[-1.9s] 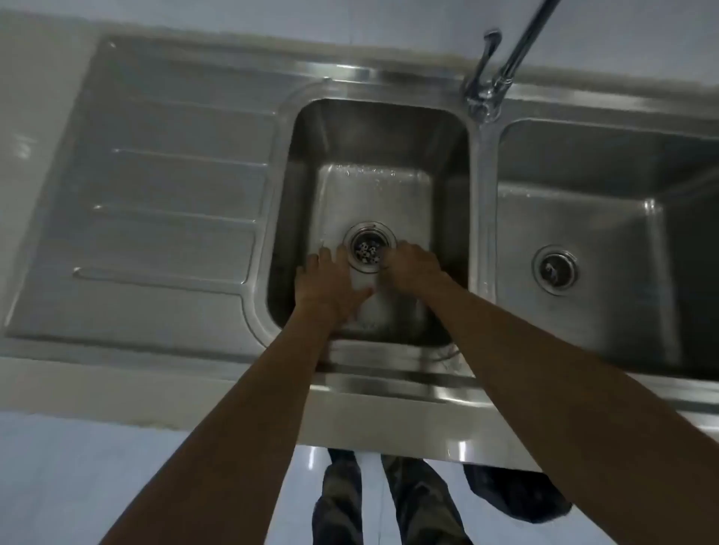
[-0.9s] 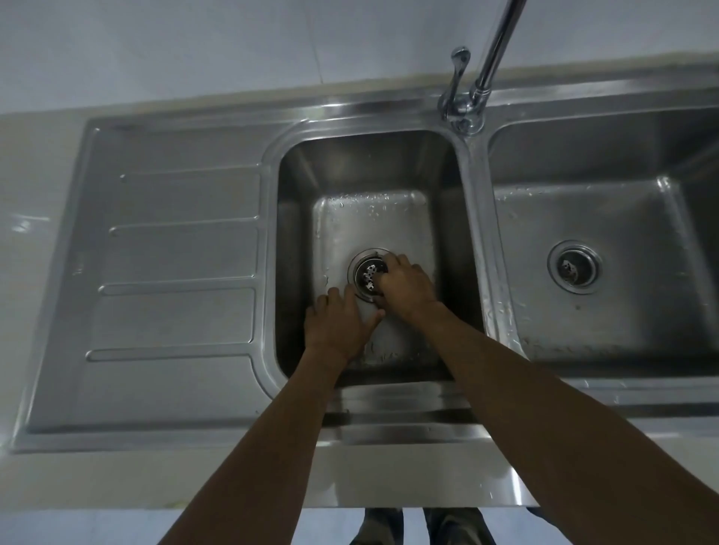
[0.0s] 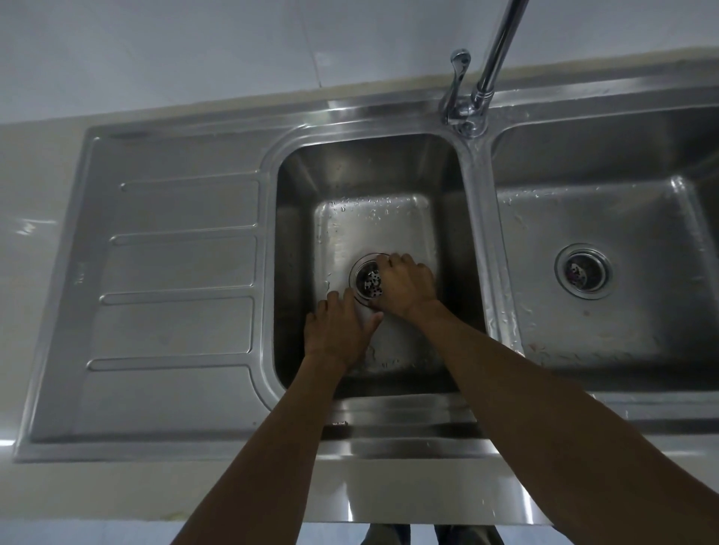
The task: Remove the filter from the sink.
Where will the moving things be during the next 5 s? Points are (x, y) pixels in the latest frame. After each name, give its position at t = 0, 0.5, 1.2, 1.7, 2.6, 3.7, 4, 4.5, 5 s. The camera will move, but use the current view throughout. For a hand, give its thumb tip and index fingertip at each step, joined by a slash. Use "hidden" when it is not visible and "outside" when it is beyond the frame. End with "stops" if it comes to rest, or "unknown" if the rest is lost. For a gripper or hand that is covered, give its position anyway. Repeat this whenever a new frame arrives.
metal sink strainer basket: (372, 280) (375, 274) (633, 285) (583, 315) (555, 323) hidden hidden (592, 323) (592, 323)
metal sink strainer basket: (584, 271) (584, 271) (584, 271) (584, 271) (584, 271) (584, 271) (582, 271) (607, 278) (600, 317)
left hand: (381, 312)/(350, 291) (383, 306)/(338, 267) (588, 335)/(525, 258) (608, 337)/(581, 261) (598, 345)/(575, 273) (640, 322)/(596, 267) (633, 321)/(587, 269) (628, 327)/(583, 270) (622, 343)/(581, 280)
right hand: (368, 303)/(382, 262) (371, 299)/(388, 252) (589, 312)/(646, 251) (571, 335)/(588, 289) (553, 347)/(559, 299) (608, 301)/(601, 283) (604, 295)/(598, 278) (622, 299)/(622, 292) (619, 324)/(617, 314)

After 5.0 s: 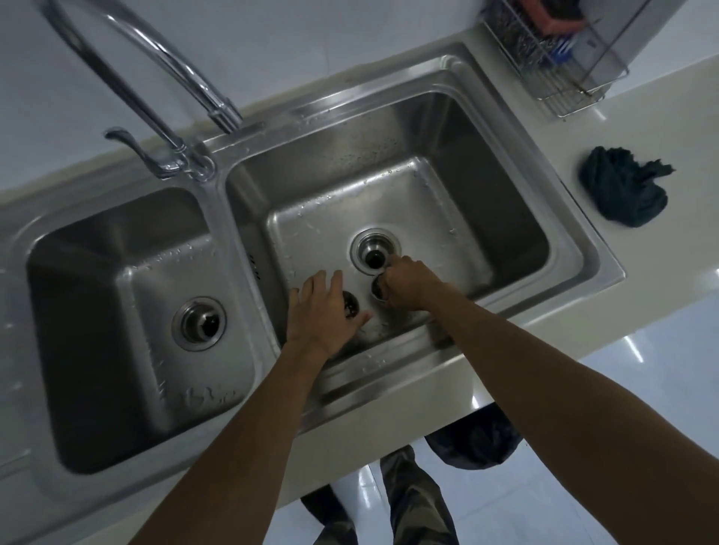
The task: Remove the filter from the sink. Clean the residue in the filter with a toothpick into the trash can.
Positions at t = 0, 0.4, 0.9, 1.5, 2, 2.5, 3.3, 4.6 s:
metal sink strainer basket: (383, 288) (377, 288) (378, 290) (378, 289) (384, 289) hidden hidden (402, 273)
red toothpick: hidden hidden hidden hidden hidden hidden (575, 83) (458, 259)
left hand: (371, 309)/(337, 268) (366, 304)/(331, 266) (370, 309)/(338, 271) (367, 309)/(335, 272) (373, 313)/(343, 271) (451, 256)/(420, 213) (559, 159)/(526, 108) (406, 295)/(404, 252)
right hand: (388, 291)/(390, 282) (385, 296)/(379, 263) (386, 305)/(377, 267) (387, 304)/(377, 264) (391, 307)/(393, 257) (493, 177)/(506, 150) (580, 94)/(584, 78) (472, 247)/(465, 255)

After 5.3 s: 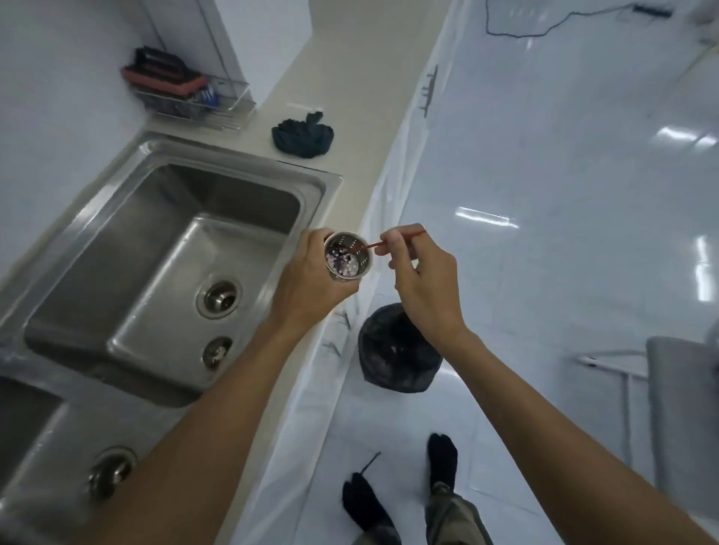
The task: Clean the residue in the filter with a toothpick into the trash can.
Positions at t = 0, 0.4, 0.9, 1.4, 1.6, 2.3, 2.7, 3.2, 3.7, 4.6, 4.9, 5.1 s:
metal sink strainer basket: (347, 256) (432, 316) (422, 345) (411, 346) (409, 344) (402, 346) (401, 349) (399, 351) (393, 354) stops
red toothpick: (380, 243) (461, 316) (436, 344) (428, 349) (419, 348) (416, 352) (418, 352) (419, 354) (417, 353) (410, 359) (408, 359) (412, 355)
left hand: (365, 280)/(337, 239) (445, 335)/(427, 301) (432, 358)/(419, 332) (416, 359)/(406, 334) (415, 357)/(405, 332) (404, 361)/(401, 334) (404, 364)/(401, 338) (403, 365)/(400, 341) (396, 366)/(393, 346) (397, 365)/(390, 344) (400, 369)/(394, 348) (403, 366)/(396, 347)
right hand: (396, 231)/(386, 241) (480, 309)/(469, 312) (444, 346)/(439, 343) (435, 351)/(430, 347) (425, 351)/(423, 346) (422, 354)/(419, 350) (426, 354)/(422, 351) (428, 359)/(425, 354) (425, 357)/(423, 353) (416, 360)/(414, 357) (413, 359)/(410, 357) (421, 356)/(419, 353)

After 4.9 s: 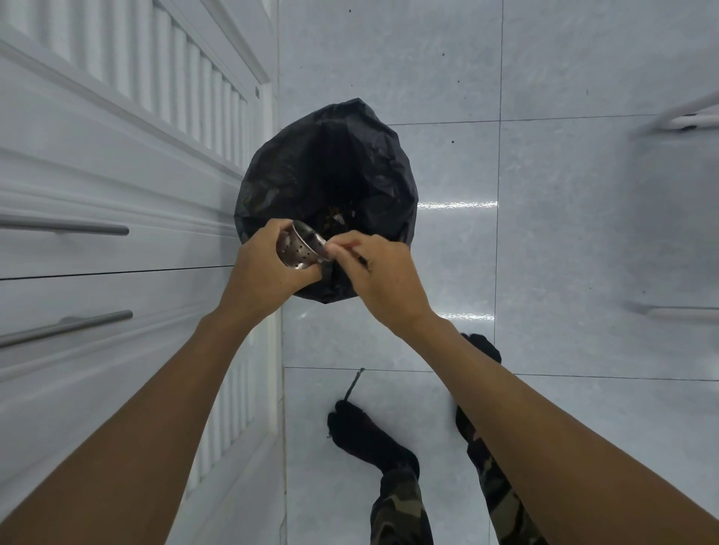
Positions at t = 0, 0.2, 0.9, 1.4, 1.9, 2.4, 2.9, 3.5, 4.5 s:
metal sink strainer basket: (301, 245) (299, 245) (303, 246) (306, 246) (299, 246) (309, 236) (309, 233) (313, 229) (308, 253)
red toothpick: (327, 245) (333, 233) (338, 235) (336, 239) (335, 240) (331, 225) (330, 225) (324, 237) (329, 251)
left hand: (324, 268)/(300, 227) (324, 263)/(297, 225) (324, 260)/(298, 229) (323, 265)/(297, 226) (316, 273)/(291, 226) (332, 254)/(295, 212) (328, 248)/(299, 206) (331, 241)/(296, 202) (323, 275)/(300, 231)
right hand: (336, 242)/(332, 238) (353, 230)/(349, 221) (353, 230)/(351, 222) (350, 239)/(349, 230) (352, 232)/(347, 228) (347, 231)/(344, 221) (346, 232)/(343, 222) (342, 227)/(339, 222) (338, 257)/(336, 248)

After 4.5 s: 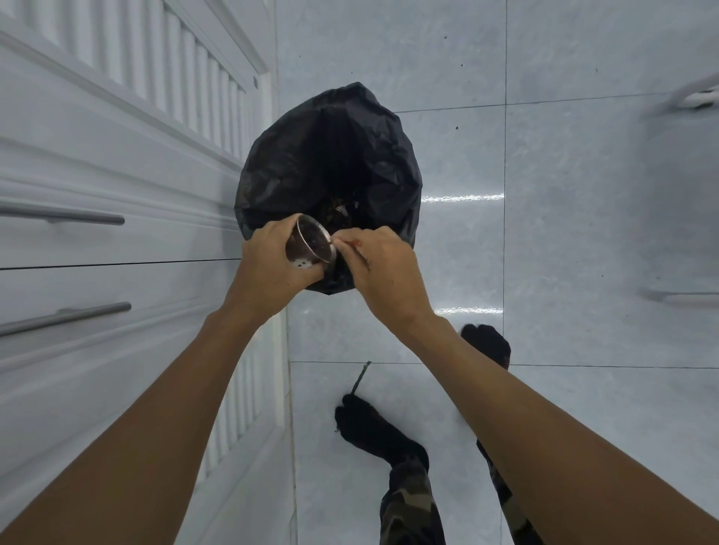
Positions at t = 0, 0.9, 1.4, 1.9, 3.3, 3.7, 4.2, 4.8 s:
metal sink strainer basket: (310, 243) (306, 246) (304, 243) (306, 247) (272, 186) hidden hidden hidden
red toothpick: (331, 239) (344, 238) (344, 241) (348, 248) (344, 159) hidden hidden hidden
left hand: (326, 264)/(301, 220) (323, 265)/(301, 223) (321, 261)/(296, 220) (322, 267)/(297, 225) (324, 225)/(243, 150) unknown
right hand: (340, 244)/(338, 236) (364, 235)/(359, 228) (364, 237)/(360, 231) (367, 242)/(363, 237) (375, 147)/(369, 146) unknown

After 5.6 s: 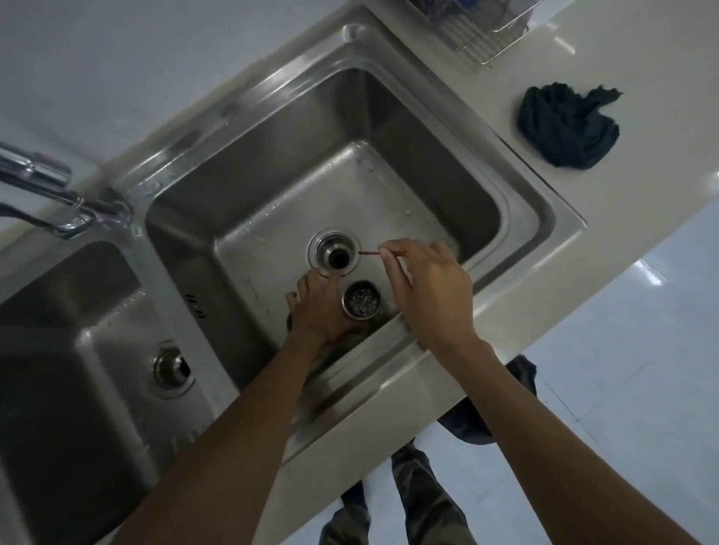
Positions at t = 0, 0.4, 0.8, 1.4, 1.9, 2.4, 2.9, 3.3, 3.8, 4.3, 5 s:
metal sink strainer basket: (291, 323) (314, 317) (319, 294) (608, 449) (555, 454) (497, 411) (475, 409) stops
red toothpick: (376, 253) (366, 267) (376, 325) outside (566, 461) (501, 422) (483, 417) (474, 423) stops
left hand: (368, 325)/(340, 272) (329, 332)/(299, 299) (335, 316)/(313, 257) (590, 465)/(627, 379) (548, 474)/(564, 417) (493, 428)/(506, 385) (473, 423)/(485, 383) (466, 424)/(480, 385) (459, 419)/(479, 385) (452, 421)/(480, 390) (463, 424)/(480, 388)
right hand: (387, 250)/(385, 249) (380, 264)/(379, 262) (392, 327)/(391, 315) outside (583, 477)/(571, 461) (506, 434)/(504, 424) (488, 430)/(487, 419) (471, 434)/(476, 428) stops

